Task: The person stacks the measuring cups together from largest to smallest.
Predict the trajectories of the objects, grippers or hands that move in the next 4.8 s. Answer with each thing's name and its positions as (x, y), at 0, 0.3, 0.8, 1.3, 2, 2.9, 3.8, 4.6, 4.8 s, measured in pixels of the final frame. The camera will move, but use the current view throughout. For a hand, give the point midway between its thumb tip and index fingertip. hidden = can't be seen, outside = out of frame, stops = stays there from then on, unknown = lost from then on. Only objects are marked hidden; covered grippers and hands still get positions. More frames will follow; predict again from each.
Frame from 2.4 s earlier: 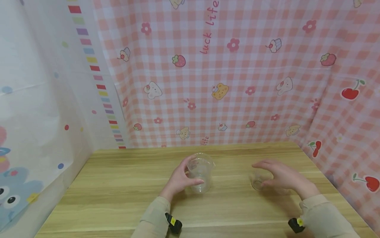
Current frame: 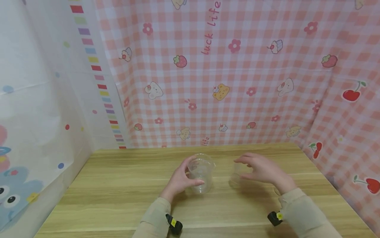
small clear measuring cup: (239, 176) (235, 174) (233, 165) (230, 159) (223, 154) (210, 156) (204, 163) (202, 168) (201, 169)
right hand: (234, 167) (231, 164) (230, 159) (227, 153) (221, 149) (209, 150) (201, 158) (197, 163) (196, 164)

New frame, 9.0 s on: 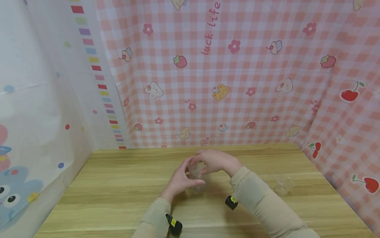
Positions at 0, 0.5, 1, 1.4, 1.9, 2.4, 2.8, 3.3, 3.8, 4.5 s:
right hand: (195, 168) (194, 169) (194, 169) (194, 170) (194, 169) (199, 165) (203, 163) (207, 161) (217, 161) (236, 165)

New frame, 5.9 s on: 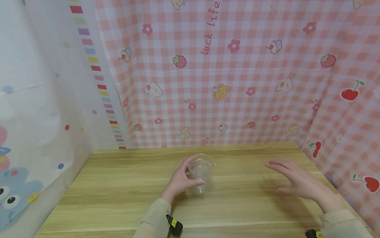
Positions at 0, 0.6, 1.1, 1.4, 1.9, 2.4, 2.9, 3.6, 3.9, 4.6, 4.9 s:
smallest clear measuring cup: (283, 186) (283, 186) (283, 186) (283, 186) (283, 186) (282, 185) (282, 186) (278, 184) (274, 183) (258, 180) (252, 178)
right hand: (266, 175) (271, 179) (273, 179) (273, 178) (273, 177) (274, 177) (274, 179) (271, 177) (267, 176) (252, 173) (248, 172)

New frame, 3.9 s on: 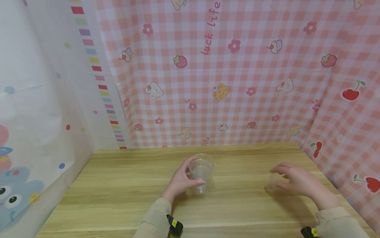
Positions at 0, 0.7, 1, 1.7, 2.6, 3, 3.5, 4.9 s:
smallest clear measuring cup: (274, 183) (258, 180) (253, 178) (246, 175) (240, 169) (238, 165) (236, 159) (216, 155)
right hand: (267, 176) (253, 173) (248, 172) (241, 169) (236, 164) (234, 160) (232, 155) (213, 152)

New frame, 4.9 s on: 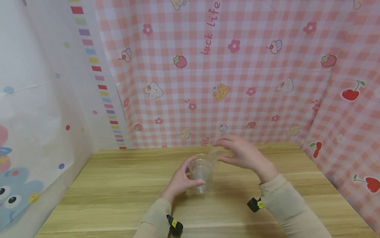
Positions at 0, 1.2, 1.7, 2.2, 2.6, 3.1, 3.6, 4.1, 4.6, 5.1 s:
smallest clear measuring cup: (216, 155) (203, 166) (201, 169) (200, 170) (200, 170) (200, 171) (200, 172) stops
right hand: (213, 152) (201, 161) (197, 164) (198, 166) (197, 167) (196, 168) (196, 169) stops

